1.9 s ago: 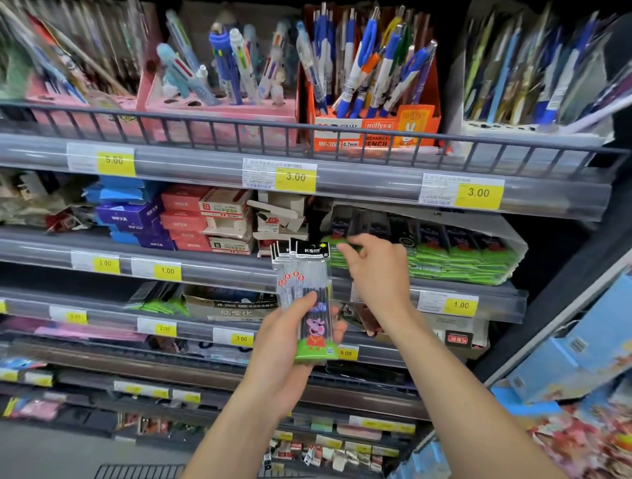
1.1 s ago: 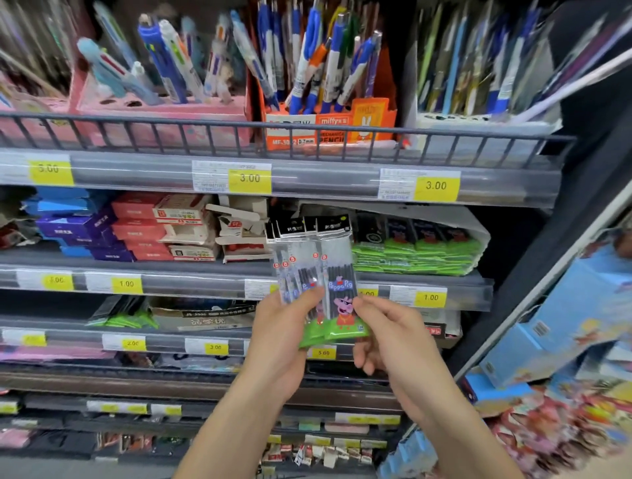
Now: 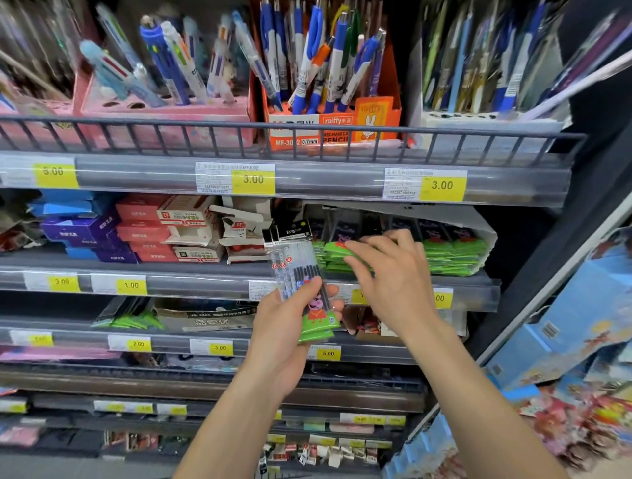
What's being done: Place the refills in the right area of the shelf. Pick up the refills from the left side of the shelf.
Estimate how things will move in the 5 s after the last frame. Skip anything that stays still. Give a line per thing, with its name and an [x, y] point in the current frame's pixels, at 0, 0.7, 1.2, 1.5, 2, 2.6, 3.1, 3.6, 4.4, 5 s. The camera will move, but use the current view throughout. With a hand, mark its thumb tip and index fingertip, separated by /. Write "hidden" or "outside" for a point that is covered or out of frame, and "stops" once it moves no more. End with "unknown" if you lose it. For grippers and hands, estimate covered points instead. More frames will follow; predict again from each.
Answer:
bunch of green cartoon refill packs: [300, 284] [307, 284] [331, 279] [327, 280] [325, 284] [356, 279] [338, 239] [330, 234] [308, 245] hidden
green cartoon refill pack: hidden [325, 278] [365, 276] [386, 247] [383, 244] [413, 238] hidden hidden hidden hidden
green cartoon refill pack: hidden hidden hidden [328, 282] [326, 285] [359, 279] [412, 250] [406, 237] hidden hidden
left hand: [319, 279]/[322, 273] [314, 278]/[333, 276] [339, 279]/[361, 284] [331, 274]/[350, 275] [321, 276]/[346, 279] [358, 273]/[376, 277] [361, 246]/[353, 229] [342, 247]/[345, 240] [125, 370]/[126, 363] [48, 359]/[51, 335]
right hand: [351, 257]/[354, 244] [358, 265]/[351, 256] [379, 304]/[368, 295] [392, 256]/[386, 256] [385, 262]/[387, 246] [387, 300]/[375, 276] [427, 272]/[421, 256] [415, 254]/[413, 244] [208, 353]/[200, 353] [94, 341]/[115, 318]

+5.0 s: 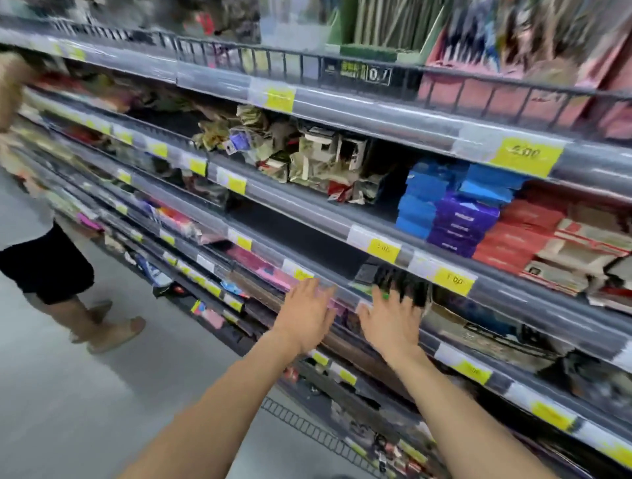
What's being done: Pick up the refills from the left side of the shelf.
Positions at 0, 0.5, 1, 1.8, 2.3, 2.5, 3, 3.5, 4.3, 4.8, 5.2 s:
bunch of mixed pen refill packs: [390, 283] [390, 283] [381, 289] [382, 289] [350, 296] [359, 290] [348, 291] [332, 287] [340, 285] [326, 286] [329, 283]
left hand: [333, 305]/[330, 282] [361, 271]/[358, 271] [375, 284]/[371, 286] [341, 287]/[349, 292] [357, 295]/[357, 295] [363, 289]/[374, 288] [359, 282]/[365, 289] [341, 284]/[343, 286] [352, 274]/[357, 287] [331, 278]/[337, 284] [334, 275]/[338, 281]
right hand: [363, 304]/[375, 288] [365, 313]/[374, 294] [383, 319]/[377, 310] [397, 303]/[411, 307] [411, 302]/[416, 300] [370, 307]/[374, 306] [346, 308]/[349, 302] [380, 292]/[392, 288] [333, 315]/[336, 307] [371, 289]/[392, 286] [380, 285]/[380, 297]

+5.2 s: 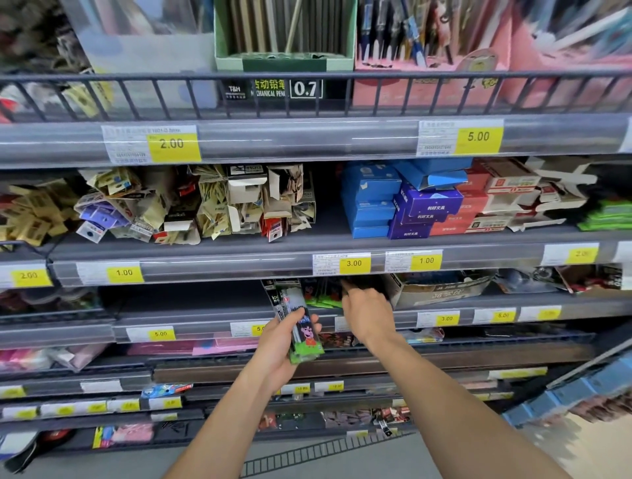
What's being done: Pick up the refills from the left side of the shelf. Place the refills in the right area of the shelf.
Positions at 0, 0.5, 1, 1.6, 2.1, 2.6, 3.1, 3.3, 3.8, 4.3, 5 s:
bunch of mixed pen refill packs: [296, 320] [303, 317] [281, 325] [272, 327] [266, 318] [252, 325] [243, 332] [244, 331] [246, 328] [318, 332] [539, 403]
green cartoon refill pack: hidden hidden hidden hidden hidden hidden hidden hidden [302, 298] [335, 328] [605, 420]
left hand: [305, 312]/[307, 313] [303, 291]/[322, 307] [298, 324]/[303, 321] [288, 328]/[284, 324] [277, 306]/[286, 312] [271, 330]/[270, 327] [262, 336]/[257, 333] [263, 335]/[262, 331] [267, 333]/[255, 332] [330, 343]/[310, 328] [609, 458]/[563, 421]
right hand: [348, 294]/[351, 304] [326, 341]/[325, 323] [330, 312]/[330, 298] [338, 297]/[334, 297] [293, 343]/[287, 328] [306, 314]/[306, 299] [296, 299]/[307, 294] [297, 299]/[310, 291] [296, 303]/[301, 297] [327, 353]/[333, 333] [609, 442]/[614, 430]

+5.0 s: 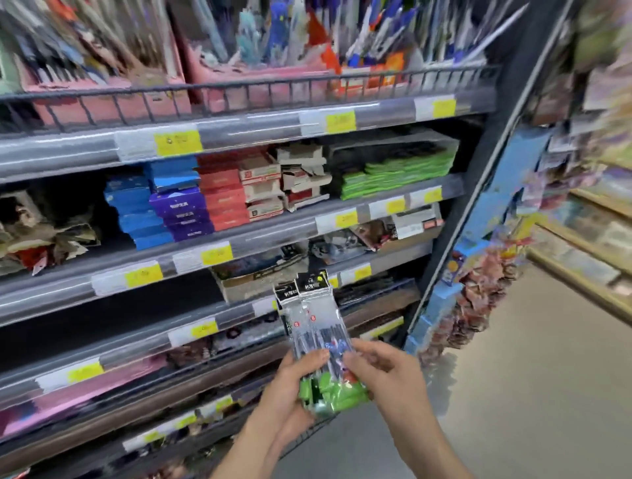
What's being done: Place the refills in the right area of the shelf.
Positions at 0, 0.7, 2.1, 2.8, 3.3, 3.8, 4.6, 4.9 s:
bunch of mixed pen refill packs: [318, 344] [438, 258] [345, 225] [343, 226] [359, 221] [357, 216] [373, 215] [360, 224]
green cartoon refill pack: [331, 338] [469, 248] [377, 170] [366, 167] [355, 172] [389, 154] hidden hidden
green cartoon refill pack: hidden hidden [368, 211] [363, 214] [379, 211] [379, 201] [399, 195] [415, 173]
left hand: [339, 366]/[337, 352] [467, 269]/[438, 266] [381, 220]/[346, 229] [376, 223]/[347, 224] [397, 218]/[363, 220] [388, 210]/[362, 217] [400, 218]/[367, 223] [391, 220]/[360, 221]
right hand: [341, 354]/[344, 343] [468, 263]/[478, 270] [380, 178]/[381, 182] [370, 185]/[370, 171] [357, 174]/[349, 174] [408, 188]/[389, 193] [413, 217]/[405, 217] [418, 196]/[419, 201]

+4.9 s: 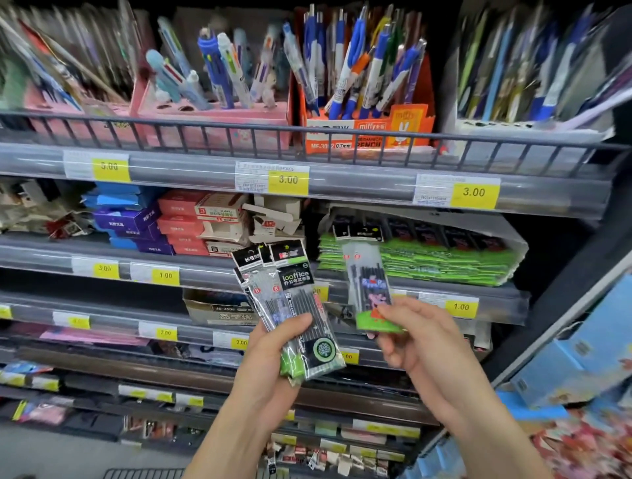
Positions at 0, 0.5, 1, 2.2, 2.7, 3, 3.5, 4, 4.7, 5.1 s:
bunch of mixed pen refill packs: [290, 310] [296, 313] [303, 313] [330, 294] [351, 301] [351, 303] [380, 311] [391, 296] [409, 289] [412, 285]
green cartoon refill pack: [367, 278] [377, 240] [373, 240] [409, 242] hidden hidden hidden hidden hidden hidden
black iooffice refill pack: [304, 310] [313, 313] [320, 312] [359, 288] [422, 289] [483, 274] [475, 250] [464, 244] stops
green cartoon refill pack: hidden hidden hidden hidden [364, 299] [367, 300] [397, 308] [409, 294] [426, 285] [430, 283]
left hand: [320, 326]/[311, 305] [321, 331]/[316, 307] [329, 331]/[322, 308] [362, 304]/[345, 294] [385, 317]/[377, 305] [381, 318]/[376, 305] [420, 344]/[400, 317] [433, 323]/[414, 302] [457, 302]/[432, 294] [453, 293]/[435, 286]
right hand: [375, 309]/[370, 319] [390, 247]/[388, 257] [372, 256]/[373, 250] [367, 330]/[370, 316] [432, 329]/[436, 343] [489, 294]/[498, 302] [491, 262]/[499, 255] [481, 260]/[479, 250] [469, 257]/[463, 248] [466, 252]/[465, 237]

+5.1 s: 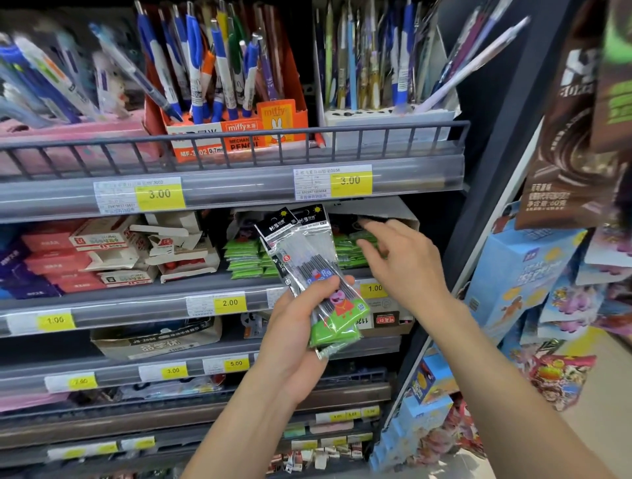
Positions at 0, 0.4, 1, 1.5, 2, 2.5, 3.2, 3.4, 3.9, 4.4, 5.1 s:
bunch of mixed pen refill packs: [312, 279] [322, 284] [315, 290] [316, 295] [303, 293] [307, 293] [280, 291] [277, 288] [289, 298] [287, 298] [262, 303]
green cartoon refill pack: [319, 277] [331, 282] [375, 286] [400, 242] [395, 237] [393, 233] stops
green cartoon refill pack: hidden hidden [331, 289] [326, 294] [313, 292] [319, 289] [325, 290] [324, 284] [348, 273] [338, 237] [338, 230]
left hand: [343, 281]/[339, 275] [329, 280]/[347, 277] [355, 300]/[338, 286] [350, 304]/[335, 283] [335, 298]/[325, 280] [321, 289]/[332, 285] [311, 286]/[315, 279] [322, 292]/[315, 285] [317, 283]/[319, 284] [306, 280]/[308, 281] [247, 290]/[274, 282]
right hand: [364, 237]/[363, 222] [361, 303]/[364, 277] [398, 312]/[387, 318] [416, 240]/[403, 250] [397, 255]/[393, 241] [405, 238]/[395, 230] [337, 300]/[328, 299] [336, 300]/[325, 305] [364, 287]/[355, 298] [355, 238]/[363, 235] [337, 245]/[335, 227]

